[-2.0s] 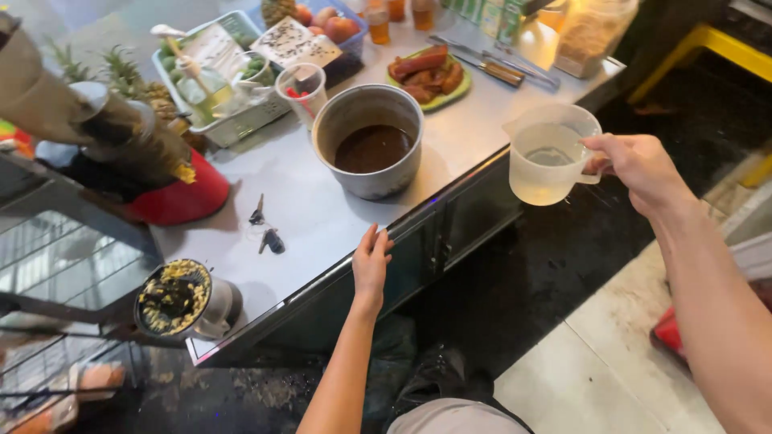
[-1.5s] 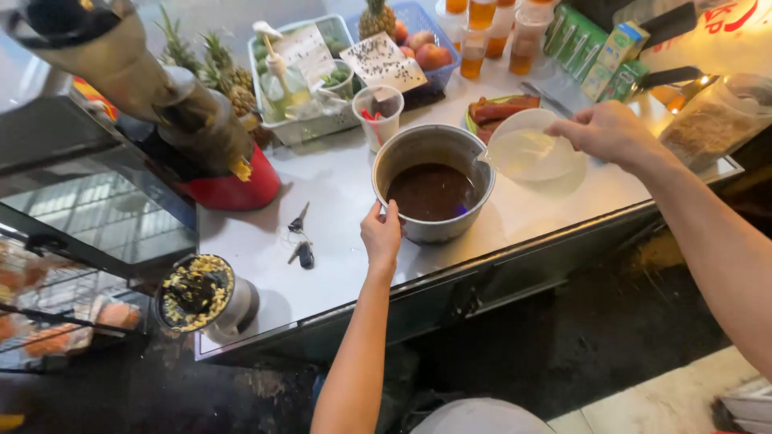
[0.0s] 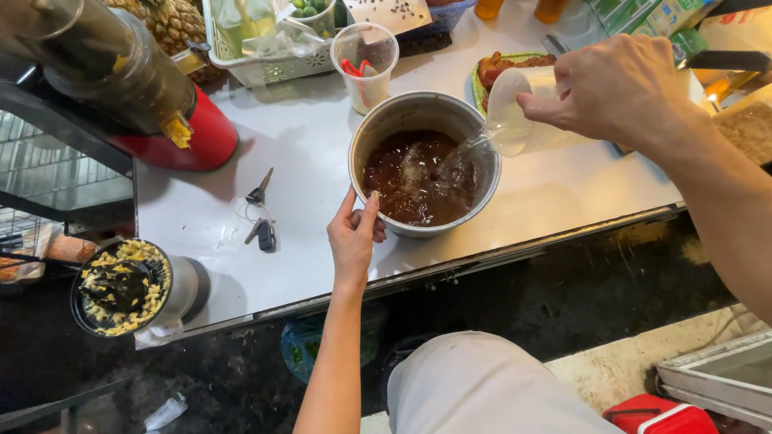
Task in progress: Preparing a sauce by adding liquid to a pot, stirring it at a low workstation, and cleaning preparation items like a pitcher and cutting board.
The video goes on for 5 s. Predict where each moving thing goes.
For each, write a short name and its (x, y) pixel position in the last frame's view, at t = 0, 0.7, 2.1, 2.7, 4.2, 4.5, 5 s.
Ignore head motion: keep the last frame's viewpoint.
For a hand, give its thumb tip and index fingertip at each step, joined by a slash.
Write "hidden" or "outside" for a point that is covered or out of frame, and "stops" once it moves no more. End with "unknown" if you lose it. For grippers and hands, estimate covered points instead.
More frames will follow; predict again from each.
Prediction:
clear plastic measuring pitcher: (537, 111) (545, 129) (270, 134) stops
metal pot of brown sauce: (423, 164) (423, 164) (423, 164) (446, 171) outside outside outside
left hand: (376, 198)/(362, 178) (378, 198)/(358, 184) (370, 197)/(350, 182) (401, 194)/(385, 153) outside outside outside
right hand: (525, 108)/(574, 96) (578, 100)/(602, 132) (446, 103)/(462, 84) (508, 202)/(502, 207) outside outside outside

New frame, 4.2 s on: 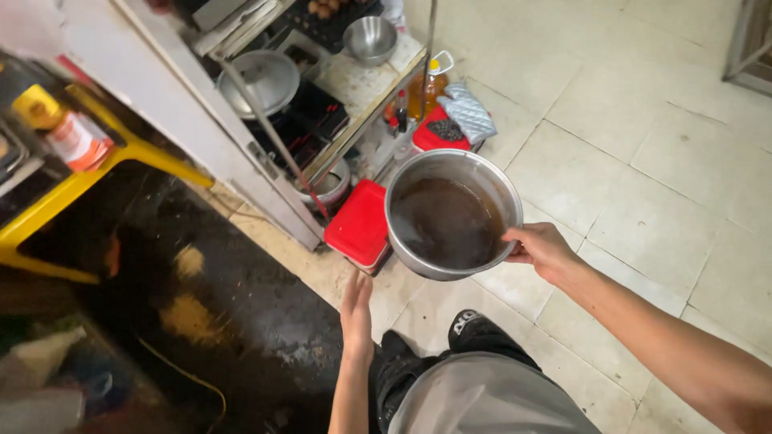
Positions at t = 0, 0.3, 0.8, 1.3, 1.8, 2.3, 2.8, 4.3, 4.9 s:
metal pot of brown sauce: (452, 215) (507, 147) (530, 110) (465, 163) (434, 174) (396, 181) (367, 197) (351, 195) (351, 195)
left hand: (365, 284)/(356, 270) (390, 308)/(383, 307) (464, 276)/(432, 283) (487, 258)/(456, 255) (482, 274)/(453, 268) (471, 265)/(449, 266) (469, 262)/(450, 273) (366, 400)/(354, 412) outside
right hand: (506, 231)/(503, 238) (543, 182)/(540, 188) (557, 140)/(555, 147) (491, 179)/(488, 183) (460, 186)/(459, 190) (423, 191)/(423, 194) (393, 201)/(394, 205) (199, 336)/(203, 345) outside

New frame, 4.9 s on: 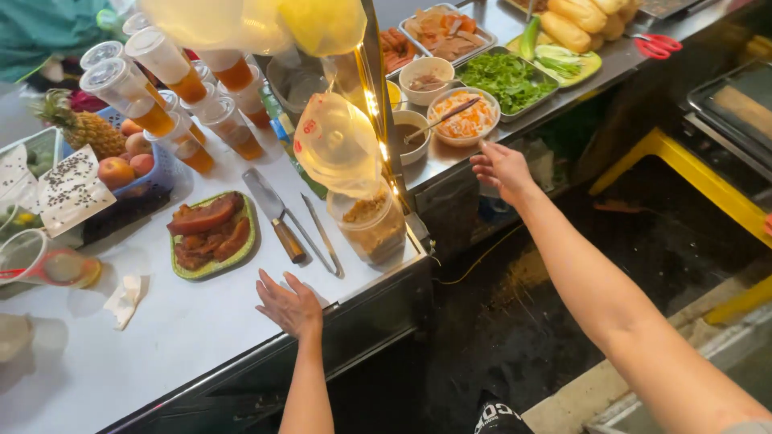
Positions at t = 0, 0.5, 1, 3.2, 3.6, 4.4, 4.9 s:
metal ladle with maroon handle: (442, 119) (428, 122) (442, 93) outside outside outside outside
left hand: (287, 274)/(258, 269) (298, 258)/(260, 263) (300, 260)/(265, 266) (386, 431)/(382, 385) outside unknown
right hand: (483, 143)/(477, 144) (448, 105)/(447, 113) (470, 111)/(463, 96) outside outside outside outside

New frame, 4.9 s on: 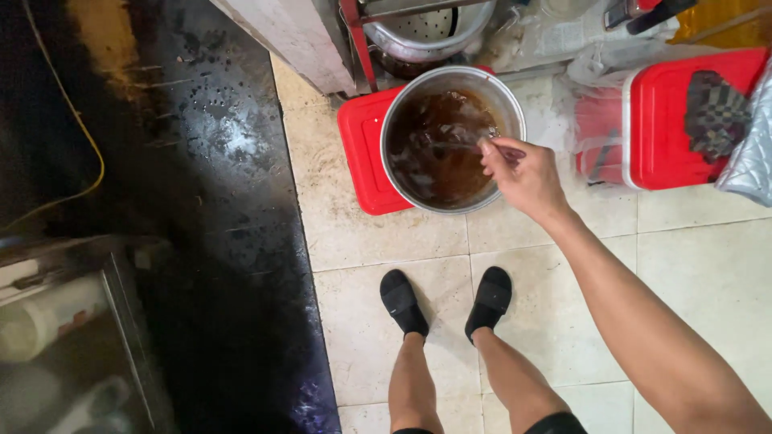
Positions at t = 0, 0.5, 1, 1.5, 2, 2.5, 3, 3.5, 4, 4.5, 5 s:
metal pot of brown sauce: (452, 140) (452, 140) (453, 160) (457, 171) stops
metal ladle with maroon handle: (473, 147) (507, 155) (468, 154) (513, 188) (471, 189) (493, 161) (520, 181) (497, 192) (490, 179) (496, 166) (518, 172)
right hand: (488, 146)/(485, 144) (521, 153)/(521, 148) (494, 150)/(485, 143) (520, 189)/(525, 176) (490, 174)/(484, 172) (509, 161)/(507, 153) (523, 165)/(529, 163) (504, 176)/(499, 179) (504, 169)/(497, 169) (513, 156)/(511, 152) (528, 148)/(534, 153)

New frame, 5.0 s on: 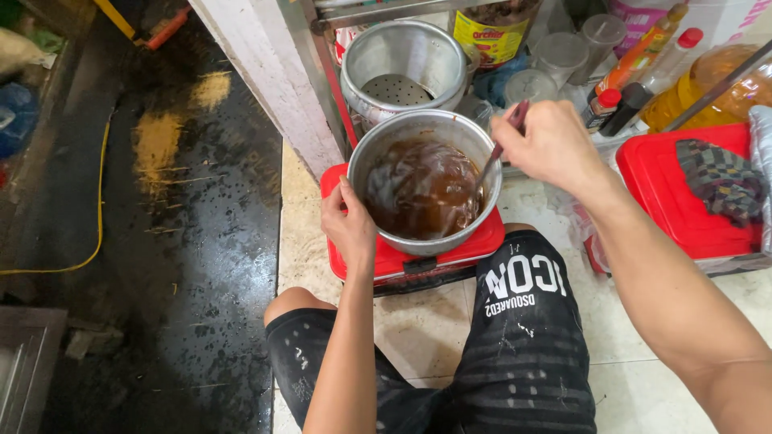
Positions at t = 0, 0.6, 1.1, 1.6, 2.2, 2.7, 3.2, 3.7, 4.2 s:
metal ladle with maroon handle: (491, 162) (478, 181) (449, 177) (466, 157) (472, 145) (491, 174) (474, 177) (486, 148) (487, 177)
left hand: (344, 180)/(346, 182) (344, 180)/(345, 181) (345, 180)/(346, 181) (345, 183)/(355, 189) (350, 185)/(350, 186) (349, 186)/(359, 193) (347, 187)/(350, 189) stops
right hand: (493, 123)/(505, 140) (474, 149)/(482, 158) (460, 156)/(457, 169) (468, 140)/(471, 152) (484, 123)/(488, 128) (493, 135)/(503, 149) (489, 153)/(482, 166) (523, 146)/(514, 140) (508, 155)/(500, 163)

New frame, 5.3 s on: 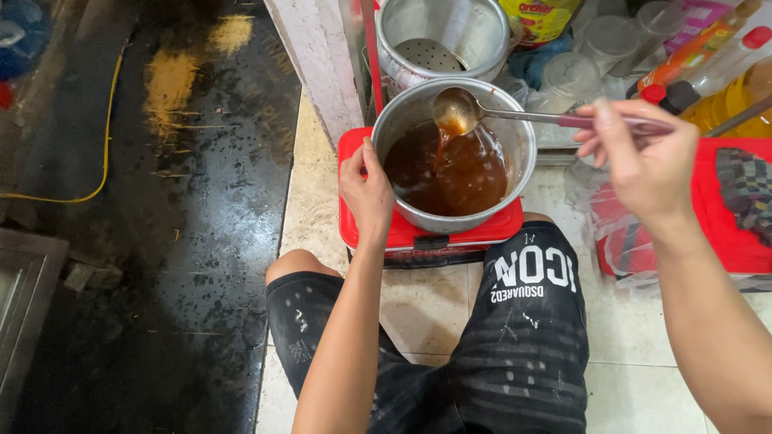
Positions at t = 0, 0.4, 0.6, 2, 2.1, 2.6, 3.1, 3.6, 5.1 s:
metal pot of brown sauce: (452, 154) (455, 155) (459, 156) (491, 140) (491, 140) (489, 140) (484, 137) (454, 91) hidden
metal ladle with maroon handle: (537, 118) (506, 147) (480, 182) (480, 182) (480, 182) (480, 182) (480, 182) (480, 182) hidden
knobby ginger root: hidden hidden hidden hidden hidden (535, 106) (571, 99) (458, 29) hidden
left hand: (368, 142)/(373, 147) (371, 144)/(376, 150) (373, 147)/(377, 151) (391, 135)/(389, 143) (392, 136)/(388, 143) (392, 135)/(387, 147) (389, 133)/(385, 141) (323, 64)/(326, 71) unknown
right hand: (606, 105)/(587, 114) (531, 131)/(522, 141) (547, 129)/(529, 139) (510, 137)/(516, 127) (510, 137)/(516, 127) (509, 122)/(520, 105) (604, 109)/(581, 113) (515, 18)/(479, 43) unknown

